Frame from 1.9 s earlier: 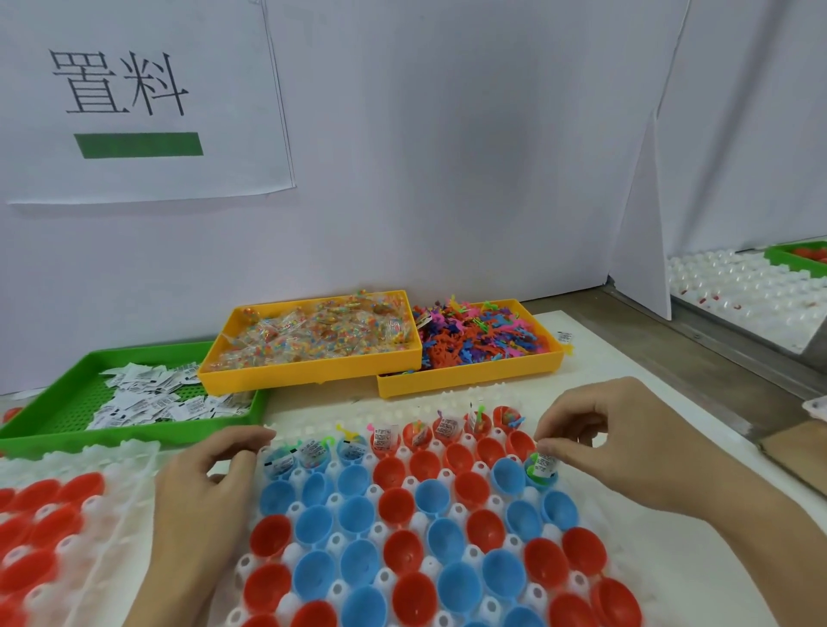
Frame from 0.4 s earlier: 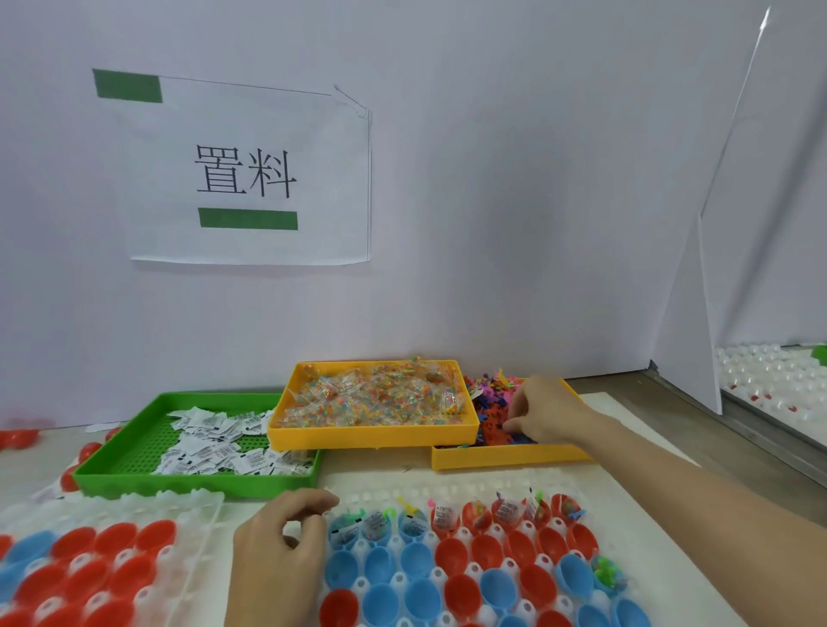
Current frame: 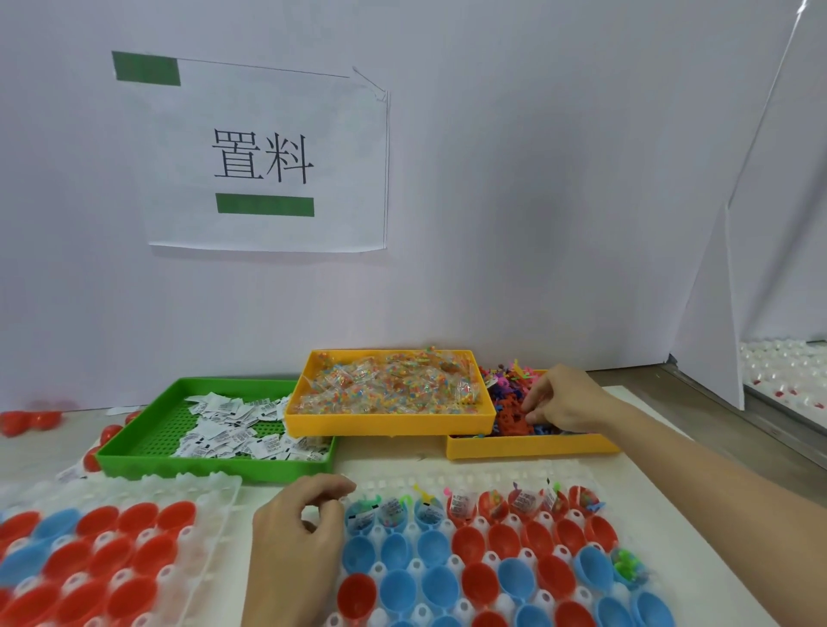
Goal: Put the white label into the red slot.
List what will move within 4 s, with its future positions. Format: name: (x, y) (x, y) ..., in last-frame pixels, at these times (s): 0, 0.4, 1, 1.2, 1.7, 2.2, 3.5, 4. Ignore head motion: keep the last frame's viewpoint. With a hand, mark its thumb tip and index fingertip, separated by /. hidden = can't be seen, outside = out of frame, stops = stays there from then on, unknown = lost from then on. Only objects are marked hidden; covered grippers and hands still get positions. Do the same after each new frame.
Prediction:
small blue plastic toy: hidden hidden (567, 436) (584, 495) (599, 552) (590, 562) stops
right hand: (529, 421)/(526, 416) (533, 431)/(526, 416) (564, 430)/(569, 426) (579, 485)/(581, 481) (591, 539)/(591, 535) (583, 549)/(588, 546) (441, 372)/(437, 378) (436, 393)/(431, 386)

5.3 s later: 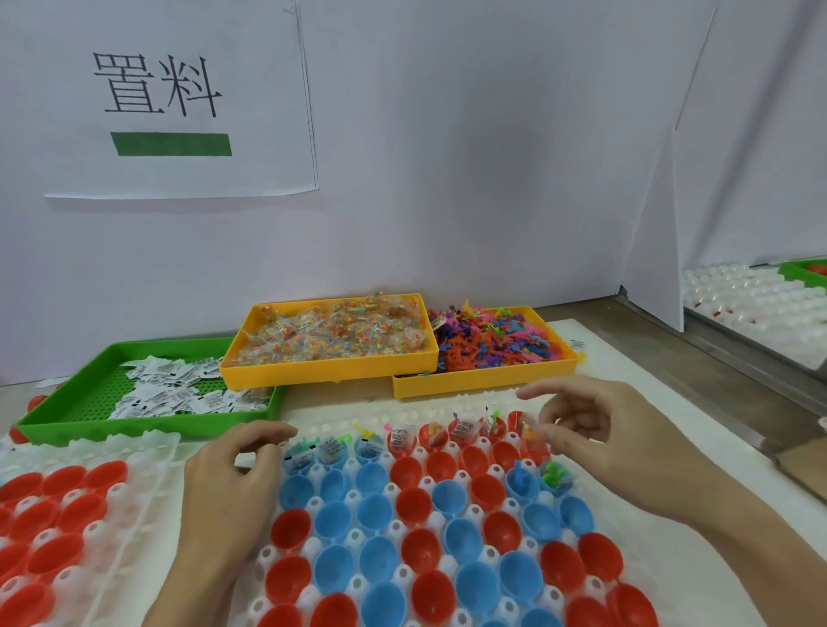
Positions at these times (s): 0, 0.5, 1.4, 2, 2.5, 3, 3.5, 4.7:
clear packet of colorful beads: (534, 437) (529, 448) (522, 478) (522, 485) stops
white paper label: hidden hidden hidden hidden hidden hidden (217, 399) (345, 391)
left hand: (267, 446)/(299, 435) (267, 446)/(300, 436) (266, 446)/(300, 434) (267, 445)/(300, 435) (272, 447)/(302, 434) (269, 449)/(296, 432) (256, 446)/(288, 427) (344, 380)/(349, 388)
right hand: (531, 429)/(516, 407) (525, 445)/(527, 446) (515, 484)/(515, 483) (516, 476)/(518, 483) (529, 486)/(530, 483) (274, 376)/(267, 378) (219, 393)/(225, 392) (339, 384)/(345, 386)

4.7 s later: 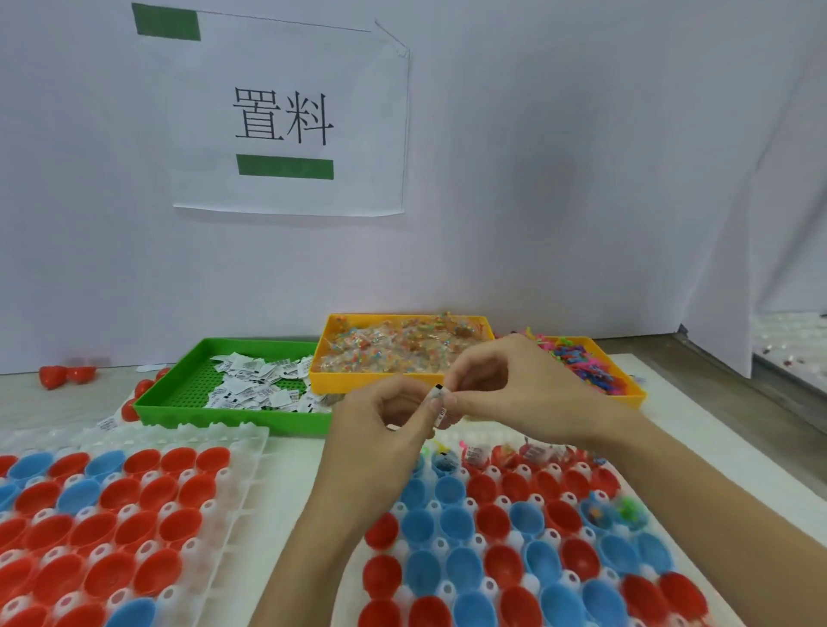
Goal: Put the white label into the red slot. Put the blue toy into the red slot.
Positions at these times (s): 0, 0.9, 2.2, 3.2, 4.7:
white paper label: (438, 406) (605, 512) stops
left hand: (444, 397)/(450, 404) (451, 409)/(465, 418) (337, 437)/(359, 425) (339, 432)/(359, 426) (343, 433)/(362, 426)
right hand: (438, 399)/(443, 402) (602, 504)/(616, 513) (598, 507)/(604, 508) (608, 381)/(596, 375) (591, 384)/(578, 361)

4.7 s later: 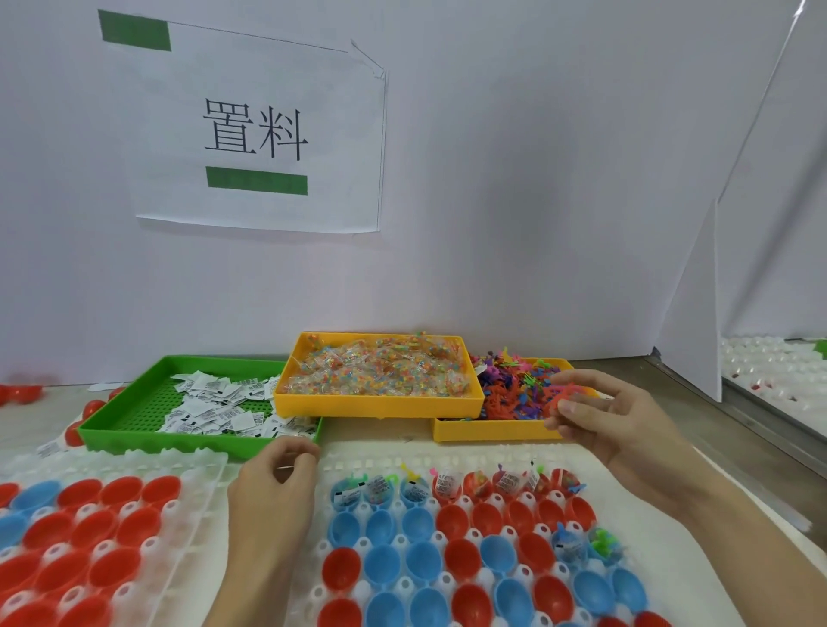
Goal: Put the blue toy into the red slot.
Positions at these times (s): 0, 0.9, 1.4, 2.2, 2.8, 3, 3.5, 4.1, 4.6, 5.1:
small red plastic toy: (560, 402) (540, 506) (535, 538) (537, 552) stops
clear packet of colorful beads: hidden hidden hidden hidden hidden (401, 368) (437, 350) (546, 518) (533, 531) (541, 552)
right hand: (562, 409)/(549, 386) (527, 496)/(527, 494) (529, 513)/(533, 526) (536, 472)/(527, 469) (396, 371)/(397, 360) (400, 364)/(397, 368) (442, 338)/(434, 334) (550, 520)/(548, 524) (538, 532)/(543, 533) (539, 555)/(545, 551)

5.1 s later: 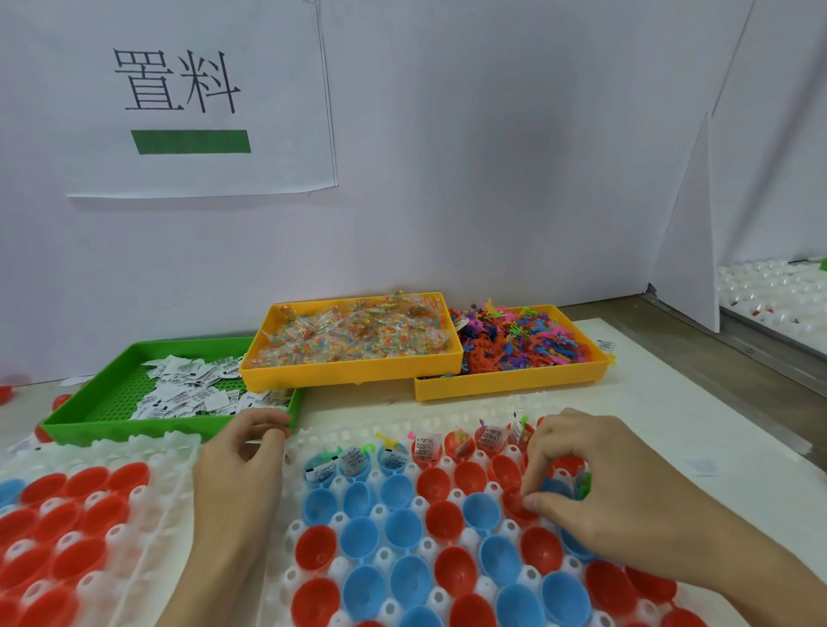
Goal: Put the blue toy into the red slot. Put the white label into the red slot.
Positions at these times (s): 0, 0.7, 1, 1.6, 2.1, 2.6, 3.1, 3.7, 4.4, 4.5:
white paper label: hidden hidden hidden hidden (223, 365) (486, 400) (511, 462) (519, 500) (508, 503) (509, 503)
left hand: (272, 437)/(294, 420) (270, 437)/(294, 421) (206, 396)/(232, 382) (201, 386)/(219, 392) (208, 368)/(208, 375) (471, 397)/(482, 395) (492, 462)/(496, 465) (322, 401)/(334, 415) (291, 426)/(316, 421) (290, 427)/(315, 420)
right hand: (519, 504)/(523, 500) (503, 496)/(518, 500) (500, 489)/(514, 504) (521, 468)/(521, 467) (522, 456)/(516, 458) (539, 441)/(504, 403) (516, 454)/(513, 462) (520, 510)/(514, 510) (519, 530)/(505, 519) (509, 512)/(502, 512)

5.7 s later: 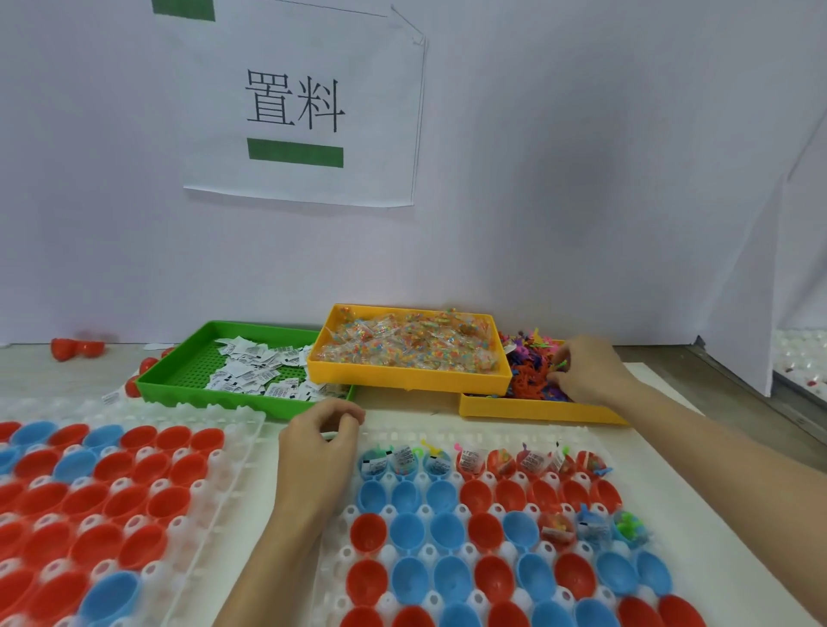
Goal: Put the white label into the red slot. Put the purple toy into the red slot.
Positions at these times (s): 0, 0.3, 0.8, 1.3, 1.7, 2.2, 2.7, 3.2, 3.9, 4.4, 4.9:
small purple plastic toy: hidden hidden (572, 364) (519, 421) (539, 471) (526, 518) (519, 519) stops
clear packet of colorful beads: hidden hidden hidden hidden hidden hidden hidden hidden (478, 328) (534, 454) (523, 510)
right hand: (547, 375)/(557, 374) (572, 371)/(560, 358) (576, 371)/(568, 361) (515, 416)/(508, 414) (538, 465)/(517, 447) (527, 488)/(521, 494) (517, 499)/(508, 508) (467, 337)/(466, 328) (491, 319)/(473, 319) (536, 438)/(524, 441) (530, 507)/(524, 512)

